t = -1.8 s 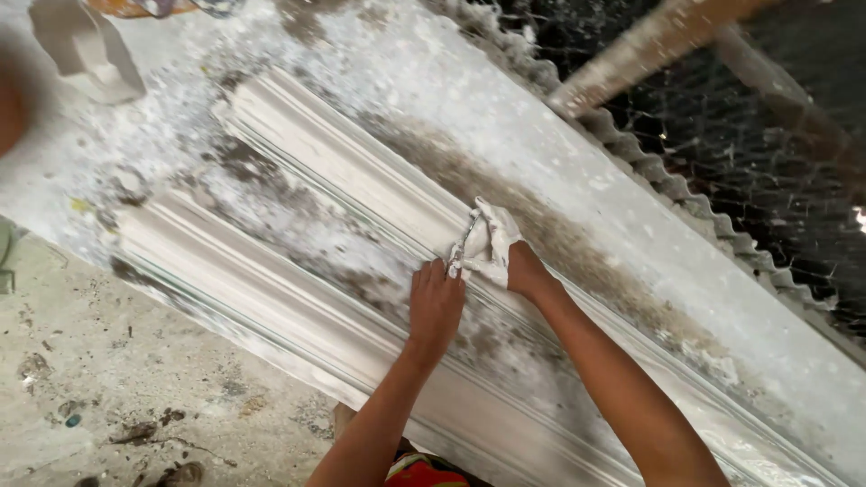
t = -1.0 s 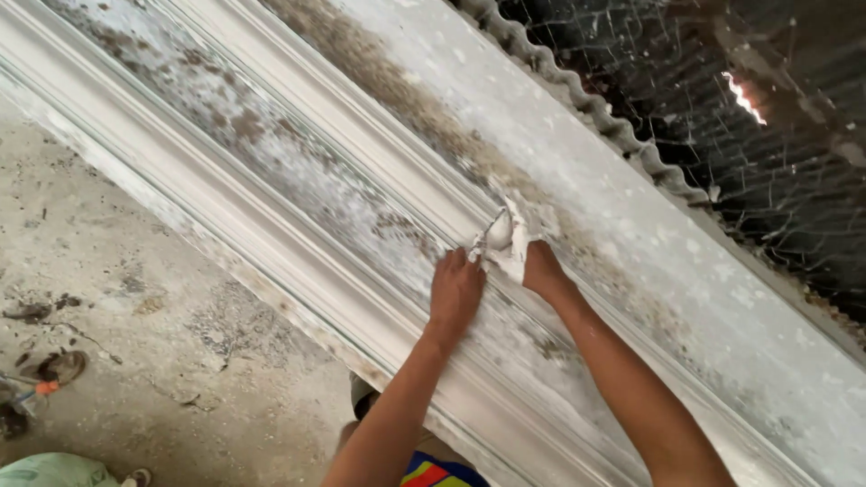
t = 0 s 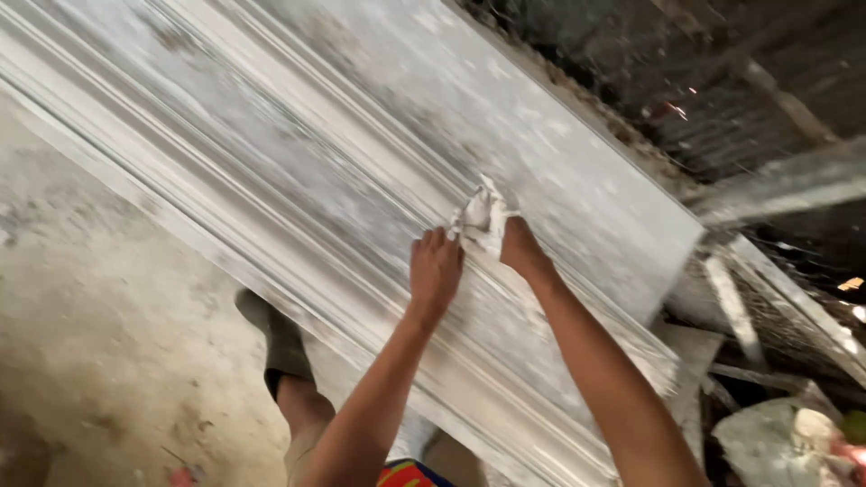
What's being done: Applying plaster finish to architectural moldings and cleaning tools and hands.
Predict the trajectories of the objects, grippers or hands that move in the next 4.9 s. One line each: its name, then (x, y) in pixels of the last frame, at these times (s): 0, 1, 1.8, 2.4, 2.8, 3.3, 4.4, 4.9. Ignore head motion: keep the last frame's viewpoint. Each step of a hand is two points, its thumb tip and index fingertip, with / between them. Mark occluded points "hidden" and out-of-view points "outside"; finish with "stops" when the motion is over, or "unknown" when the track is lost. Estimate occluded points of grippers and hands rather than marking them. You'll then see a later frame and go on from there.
plaster-coated blue profile scraper: (467, 208) (641, 379) (720, 411) (471, 327) outside outside outside outside
left hand: (460, 249)/(457, 238) (628, 410)/(630, 398) (700, 443)/(685, 410) (479, 374)/(480, 352) outside/(1, 181) outside outside outside
right hand: (475, 244)/(478, 208) (647, 379)/(648, 355) (776, 466)/(777, 466) (578, 281)/(573, 283) (327, 126)/(310, 131) outside outside outside

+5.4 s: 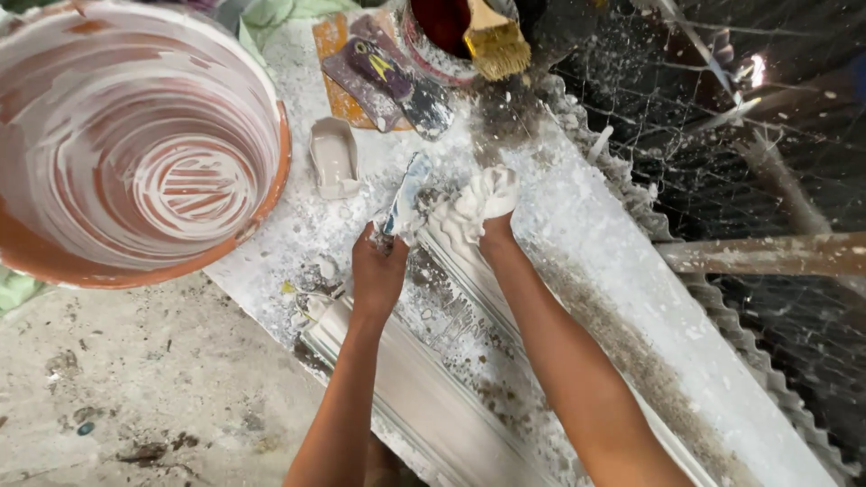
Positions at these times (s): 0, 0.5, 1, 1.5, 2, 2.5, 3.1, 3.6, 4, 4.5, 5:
plaster-coated blue profile scraper: (403, 199) (431, 204) (447, 217) (453, 218) (456, 223) (505, 275) (598, 383) outside outside outside outside
left hand: (399, 240)/(377, 223) (418, 235)/(414, 227) (434, 251)/(429, 247) (436, 256)/(431, 250) (446, 258)/(436, 248) (496, 313)/(491, 304) (588, 421)/(587, 409) outside outside outside outside
right hand: (513, 172)/(494, 191) (459, 226)/(457, 207) (461, 221)/(475, 180) (451, 233)/(471, 185) (453, 236)/(470, 186) (505, 290)/(521, 243) (608, 410)/(625, 362) outside outside outside outside

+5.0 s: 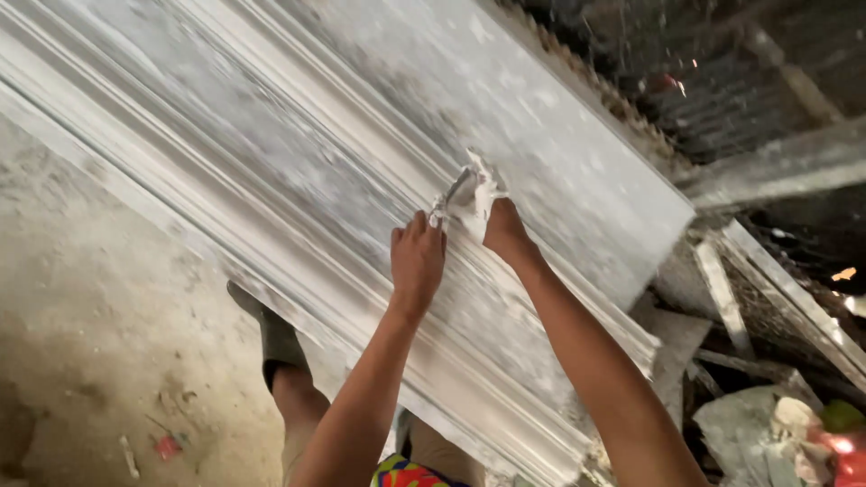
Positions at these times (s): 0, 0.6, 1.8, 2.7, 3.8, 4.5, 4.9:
plaster-coated blue profile scraper: (452, 193) (598, 335) (676, 422) (377, 194) outside outside outside
left hand: (443, 233)/(439, 223) (586, 369)/(584, 361) (678, 463)/(682, 453) (363, 244)/(364, 217) outside outside outside
right hand: (469, 225)/(489, 177) (591, 341)/(598, 322) (668, 411)/(657, 405) (500, 179)/(507, 195) outside outside outside

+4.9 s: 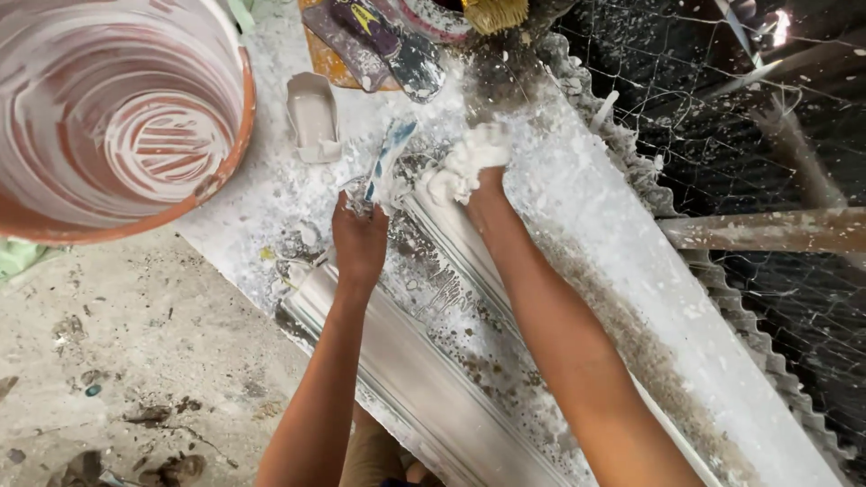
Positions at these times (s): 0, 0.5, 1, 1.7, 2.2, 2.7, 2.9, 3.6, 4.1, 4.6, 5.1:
plaster-coated blue profile scraper: (384, 164) (425, 175) (437, 180) (431, 176) (430, 175) (456, 200) (464, 212) (441, 184) (484, 231) (532, 280) (601, 369)
left hand: (380, 206)/(368, 187) (405, 204)/(399, 216) (420, 215)/(413, 215) (416, 209)/(407, 201) (417, 208)/(407, 198) (443, 238)/(434, 224) (449, 247)/(443, 235) (423, 217)/(411, 204) (469, 266)/(464, 261) (514, 315)/(511, 308) (585, 403)/(586, 390)
right hand: (495, 126)/(473, 145) (465, 174)/(454, 167) (446, 186)/(470, 146) (432, 183)/(452, 133) (429, 185)/(451, 140) (449, 212)/(468, 170) (461, 221)/(483, 180) (436, 189)/(460, 144) (477, 242)/(501, 196) (533, 294)/(564, 243) (605, 389)/(637, 342)

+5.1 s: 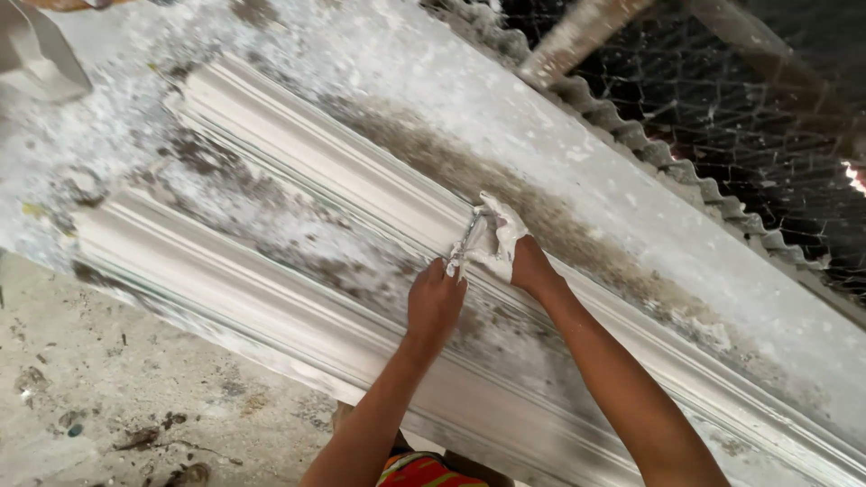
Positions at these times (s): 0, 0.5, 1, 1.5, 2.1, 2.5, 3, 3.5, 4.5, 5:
plaster-coated blue profile scraper: (467, 239) (623, 328) (723, 390) (828, 460) outside outside outside outside outside outside
left hand: (461, 280)/(457, 266) (616, 368)/(612, 356) (715, 420)/(713, 411) outside/(818, 480) outside outside outside outside outside outside
right hand: (466, 255)/(482, 194) (638, 351)/(663, 304) (734, 406)/(753, 367) (826, 466)/(843, 433) outside outside outside outside outside outside

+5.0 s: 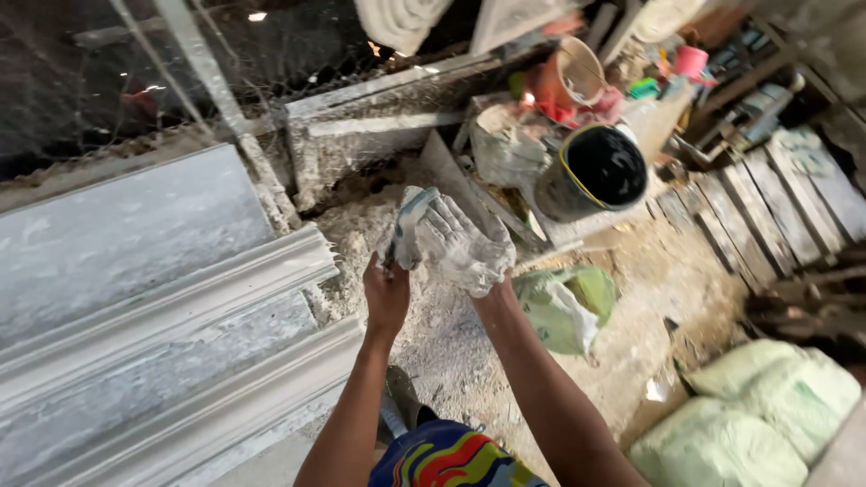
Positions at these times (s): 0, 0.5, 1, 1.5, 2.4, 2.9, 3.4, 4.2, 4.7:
plaster-coated blue profile scraper: (407, 226) (474, 300) (473, 273) (480, 285) (533, 332) (568, 374) (562, 427) (575, 431) (560, 399)
left hand: (403, 258)/(404, 250) (467, 328)/(470, 312) (467, 289)/(469, 285) (460, 300)/(459, 294) (521, 345)/(523, 338) (555, 385)/(564, 382) (538, 420)/(549, 423) (554, 443)/(559, 441) (542, 415)/(551, 410)
right hand: (491, 213)/(446, 199) (535, 253)/(498, 234) (475, 301)/(479, 287) (484, 319)/(486, 306) (524, 351)/(512, 326) (535, 400)/(532, 386) (554, 428)/(553, 409) (552, 410)/(556, 397) (607, 406)/(589, 384)

